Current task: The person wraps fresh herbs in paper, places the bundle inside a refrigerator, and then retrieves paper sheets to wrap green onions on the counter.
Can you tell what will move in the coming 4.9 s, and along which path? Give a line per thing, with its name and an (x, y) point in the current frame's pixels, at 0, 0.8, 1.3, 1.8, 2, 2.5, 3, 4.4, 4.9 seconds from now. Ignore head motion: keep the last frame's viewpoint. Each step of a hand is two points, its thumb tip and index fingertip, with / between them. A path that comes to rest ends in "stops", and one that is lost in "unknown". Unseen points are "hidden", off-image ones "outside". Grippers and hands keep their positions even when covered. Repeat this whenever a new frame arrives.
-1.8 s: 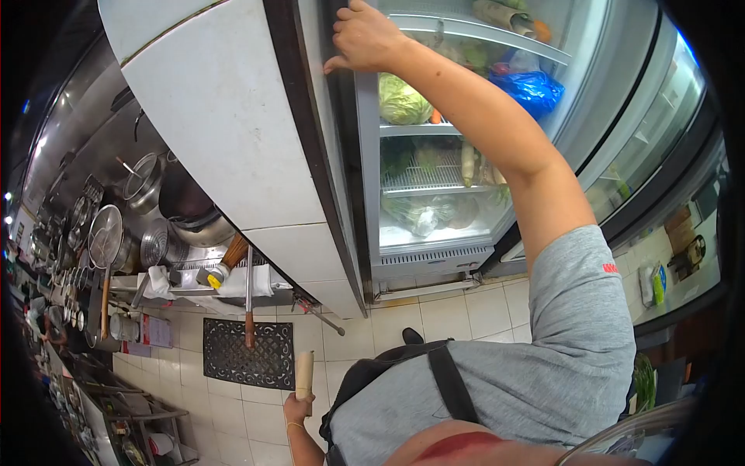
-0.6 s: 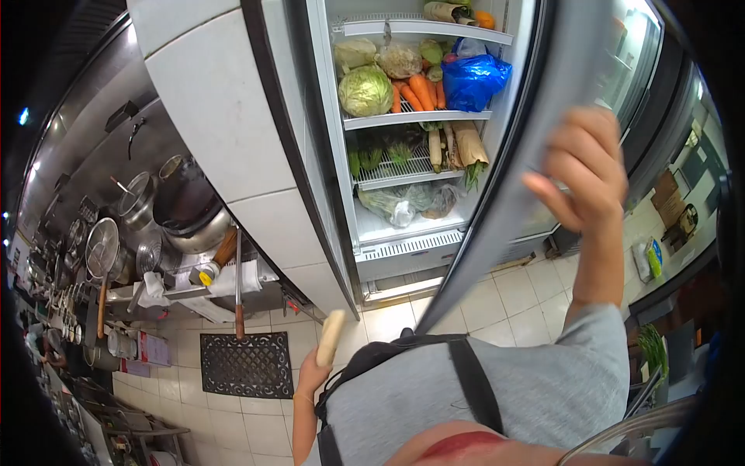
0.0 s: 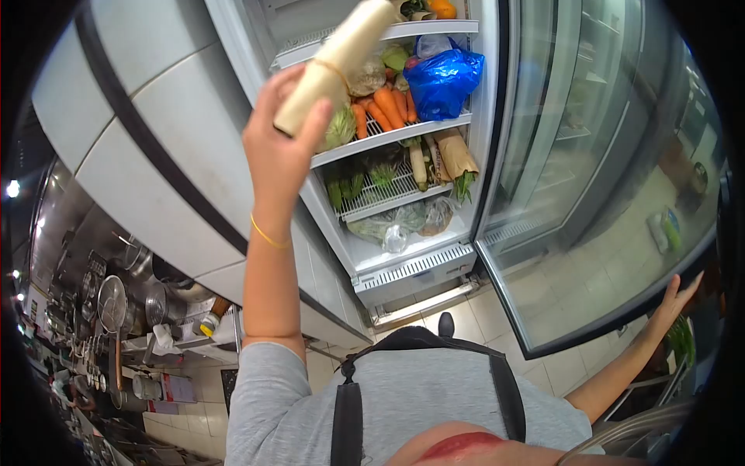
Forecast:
paper-wrapped herb bundle: (333, 68) (339, 11) (356, 23) (370, 22) hidden hidden hidden hidden hidden
glass refrigerator door: (594, 186) (572, 139) (562, 133) (561, 137) (560, 143) (569, 157) (583, 206) stops
left hand: (329, 102)/(304, 70) outside (381, 7)/(374, 15) (355, 11)/(333, 6) (341, 49)/(340, 33) (394, 76)/(398, 68) (472, 292)/(480, 289) (572, 417)/(578, 416) (619, 355)/(623, 352)
right hand: (682, 276)/(702, 270) (672, 191)/(670, 193) (651, 166)/(650, 168) (646, 162)/(645, 164) (648, 164)/(647, 166) (672, 200)/(673, 198) (493, 274)/(475, 270) unknown

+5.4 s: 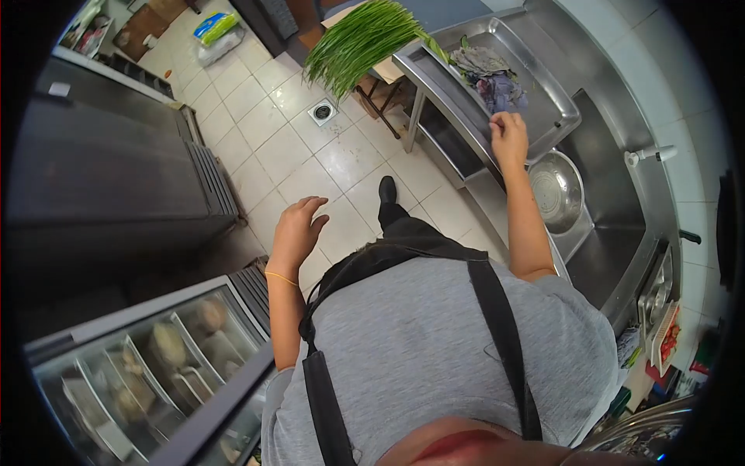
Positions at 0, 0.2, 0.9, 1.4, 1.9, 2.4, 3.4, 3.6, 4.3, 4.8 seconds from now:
bunch of green onions: (361, 44) (361, 44) (359, 36) (365, 47) (362, 43) (362, 24) hidden hidden hidden hidden
left hand: (326, 220)/(324, 204) (316, 173)/(316, 160) (257, 99)/(260, 91) (193, 93)/(196, 87) (196, 75)/(201, 70) (184, 42)/(185, 41) (105, 14)/(102, 11) unknown
right hand: (493, 125)/(495, 120) (517, 103)/(519, 100) (349, 37)/(353, 24) (364, 23)/(369, 24) (360, 26)/(361, 25) (347, 11)/outside (231, 21)/(236, 20) (215, 13)/(218, 11) (187, 2)/(190, 2) outside

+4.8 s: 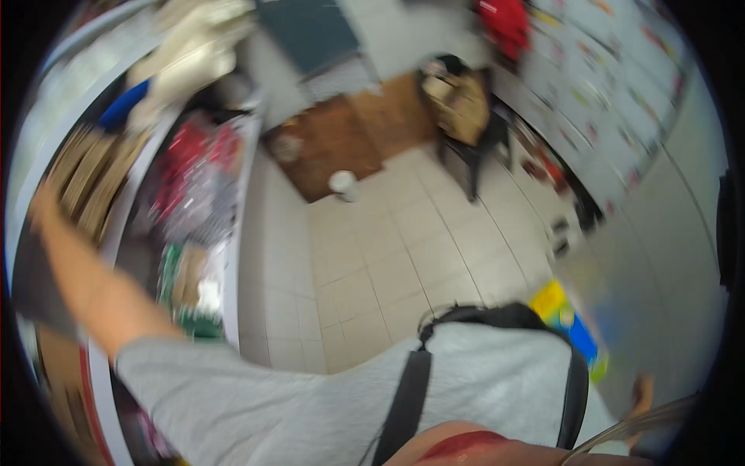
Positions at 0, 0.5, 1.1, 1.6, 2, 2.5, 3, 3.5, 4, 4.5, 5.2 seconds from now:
flat brown paper bag: (67, 163) (218, 449) outside hidden hidden hidden hidden hidden hidden hidden hidden
left hand: (69, 137)/(55, 145) (197, 24)/(189, 13) unknown
right hand: (636, 338)/(635, 339) (599, 409)/(602, 408) unknown

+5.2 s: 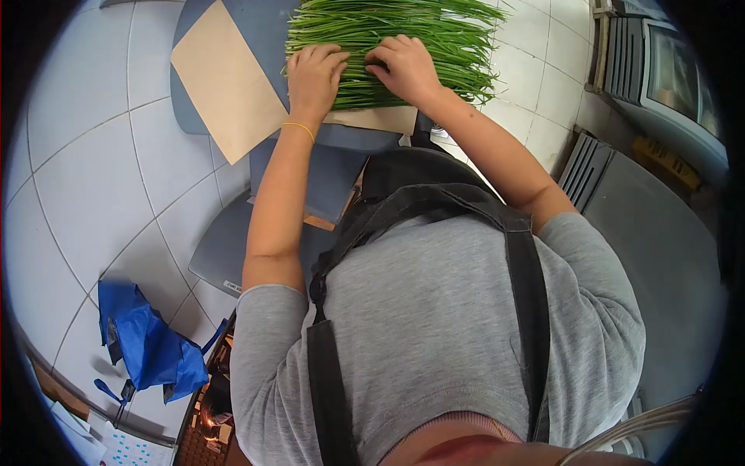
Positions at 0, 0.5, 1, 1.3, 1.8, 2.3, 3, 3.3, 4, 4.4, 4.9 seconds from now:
left hand: (344, 65)/(347, 53) (346, 64)/(346, 57) (343, 62)/(344, 53) (319, 52)/(318, 43) (317, 51)/(316, 45) (319, 48)/(318, 40) (319, 46)/(317, 43) (318, 47)/(317, 43) (343, 24)/(347, 15) (337, 18)/(338, 11) (333, 21)/(332, 15)
right hand: (371, 67)/(371, 59) (424, 66)/(424, 66) (547, 102)/(541, 95) (406, 41)/(396, 34) (351, 42)/(352, 40) (456, 43)/(448, 32) (361, 44)/(361, 41) (497, 65)/(500, 63) (386, 11)/(386, 8) (391, 3)/(394, 4) (454, 2)/(454, 3)

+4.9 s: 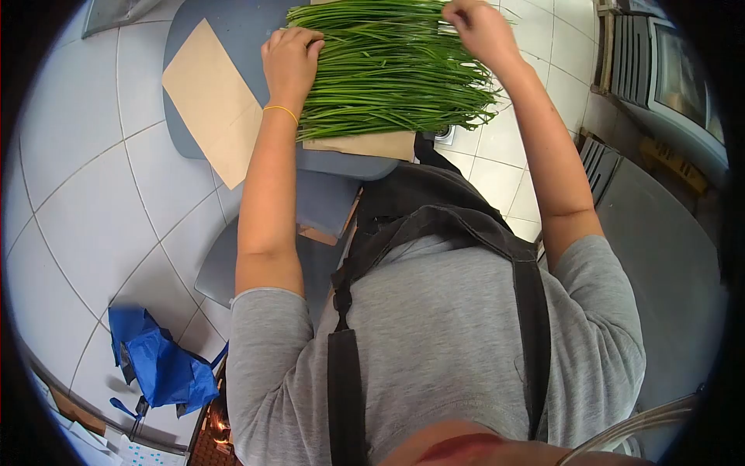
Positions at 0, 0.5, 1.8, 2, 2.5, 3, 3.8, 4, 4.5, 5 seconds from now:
left hand: (321, 42)/(318, 36) outside (371, 70)/(365, 26) (367, 31)/(368, 5) (365, 26)/(374, 12) (365, 19)/outside (366, 23)/(372, 2) (368, 29)/(376, 13) (364, 32)/(368, 22) (350, 37)/(357, 27)
right hand: (451, 15)/(451, 16) (477, 21)/(473, 3) (530, 92)/(521, 85) (546, 92)/(538, 79) (454, 44)/(438, 26) (420, 22)/(408, 14) (484, 18)/(480, 12) (428, 20)/(420, 16) (422, 16)/(416, 11) (403, 15)/(400, 6)

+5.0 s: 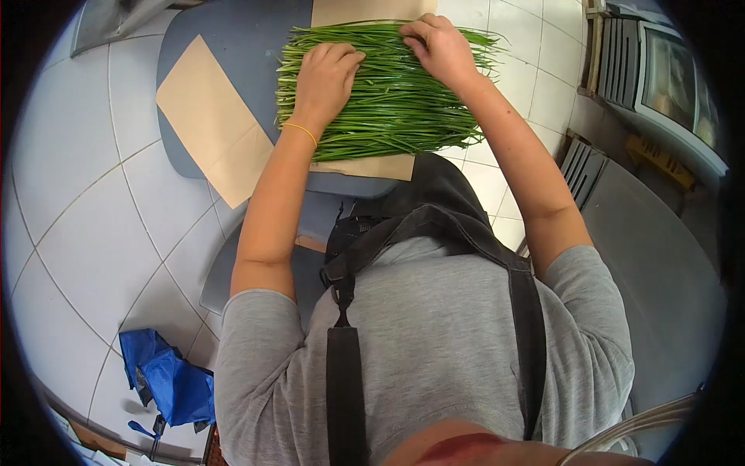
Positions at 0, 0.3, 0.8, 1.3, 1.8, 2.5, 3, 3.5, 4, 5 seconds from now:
bunch of green onions: (384, 90) (380, 90) (379, 88) (379, 89) (375, 89) (377, 89) (374, 91) (374, 90) (372, 93) (359, 100)
left hand: (355, 64)/(361, 54) (343, 43)/(350, 33) (348, 74)/(351, 58) (336, 69)/(339, 58) (332, 84)/(339, 69) (340, 77)/(338, 56) (344, 81)/(341, 61) (315, 64)/(303, 49) (300, 55)/(294, 49) (301, 58)/(291, 49)
right hand: (406, 41)/(403, 31) (397, 45)/(392, 38) (402, 86)/(393, 65) (400, 92)/(393, 72) (378, 49)/(373, 48) (368, 50)/(369, 44) (365, 45)/(367, 41) (369, 45)/(370, 42) (324, 47)/(320, 37) (301, 52)/(305, 50)

